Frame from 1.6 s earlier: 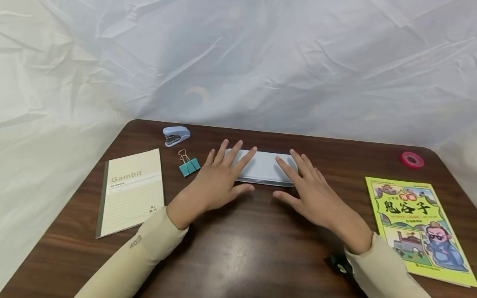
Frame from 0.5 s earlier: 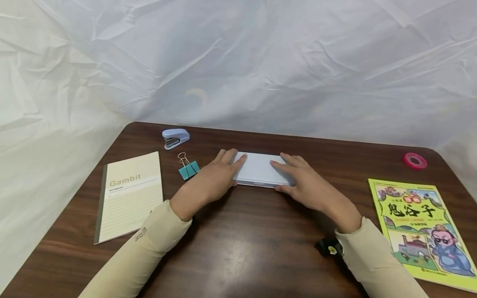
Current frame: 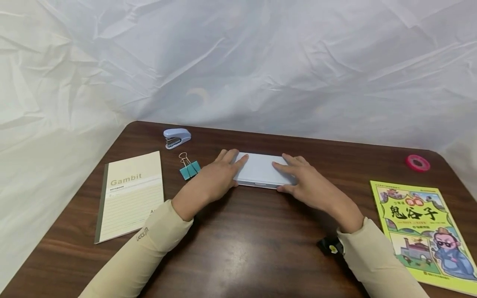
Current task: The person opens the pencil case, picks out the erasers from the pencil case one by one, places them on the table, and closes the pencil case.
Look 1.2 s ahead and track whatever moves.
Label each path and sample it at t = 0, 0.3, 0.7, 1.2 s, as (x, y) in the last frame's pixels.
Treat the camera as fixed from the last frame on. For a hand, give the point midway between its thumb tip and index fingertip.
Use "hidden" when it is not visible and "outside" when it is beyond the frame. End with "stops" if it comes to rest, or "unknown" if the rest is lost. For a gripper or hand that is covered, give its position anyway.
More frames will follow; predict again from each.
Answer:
left hand: (245, 170) (245, 169) (240, 166) (232, 161)
right hand: (276, 176) (277, 175) (285, 172) (295, 169)

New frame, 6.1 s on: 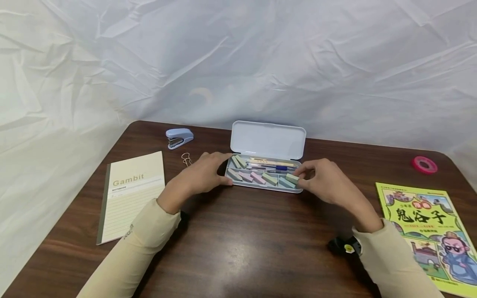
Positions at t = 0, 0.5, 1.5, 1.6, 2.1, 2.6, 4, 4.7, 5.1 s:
pale yellow-green eraser: (292, 178) (311, 170) (317, 174) stops
light blue eraser: (286, 183) (286, 183) (286, 183) (286, 183) (286, 183) (286, 183) (285, 182) (285, 179) (295, 173)
right hand: (299, 181) (317, 173) (324, 178) (324, 179) (325, 180) (318, 173) (288, 182) (289, 181) (300, 176)

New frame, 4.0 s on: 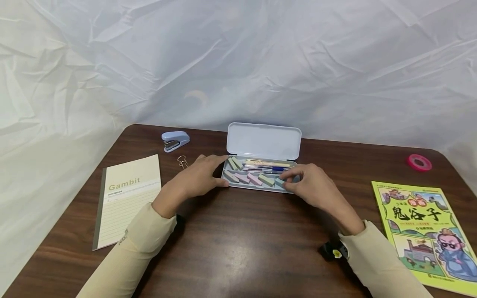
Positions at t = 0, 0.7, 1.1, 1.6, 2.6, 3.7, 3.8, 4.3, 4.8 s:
light blue eraser: (282, 183) (282, 180) (291, 174) (326, 168) (334, 175) (336, 178) stops
right hand: (284, 183) (285, 181) (296, 176) (330, 170) (341, 177) (341, 183) (340, 183) (322, 171) (271, 179)

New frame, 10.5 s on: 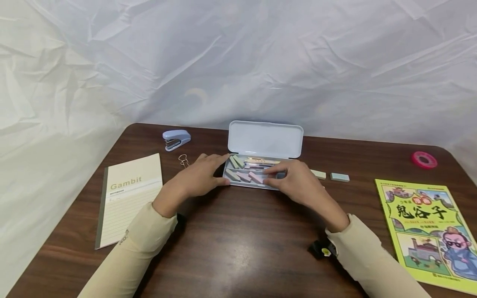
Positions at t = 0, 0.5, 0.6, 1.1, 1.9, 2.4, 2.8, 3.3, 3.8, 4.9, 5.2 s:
pink eraser: (256, 178) (255, 177) (254, 176) (254, 176) (270, 172) (302, 173) (327, 179) (339, 185) (339, 189) (340, 192) (342, 193)
right hand: (265, 178) (259, 179) (260, 179) (262, 179) (280, 176) (313, 177) (339, 182) (350, 187) (350, 193) (349, 198) (337, 188)

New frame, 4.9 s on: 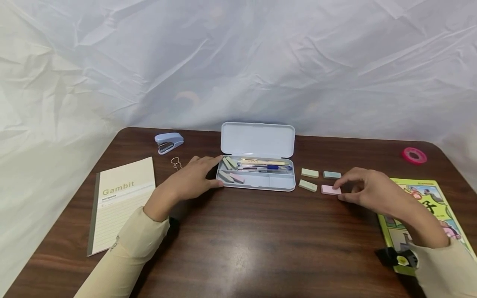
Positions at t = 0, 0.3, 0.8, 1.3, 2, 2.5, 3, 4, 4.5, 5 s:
pink and lilac eraser: (237, 178) (237, 178) (237, 178) (237, 178) (237, 177) (236, 177) (239, 174) (274, 174) (294, 179) (306, 188)
right hand: (342, 196) (329, 186) (286, 178) (257, 178) (241, 178) (241, 180) (245, 178) (282, 177) (302, 182) (315, 190)

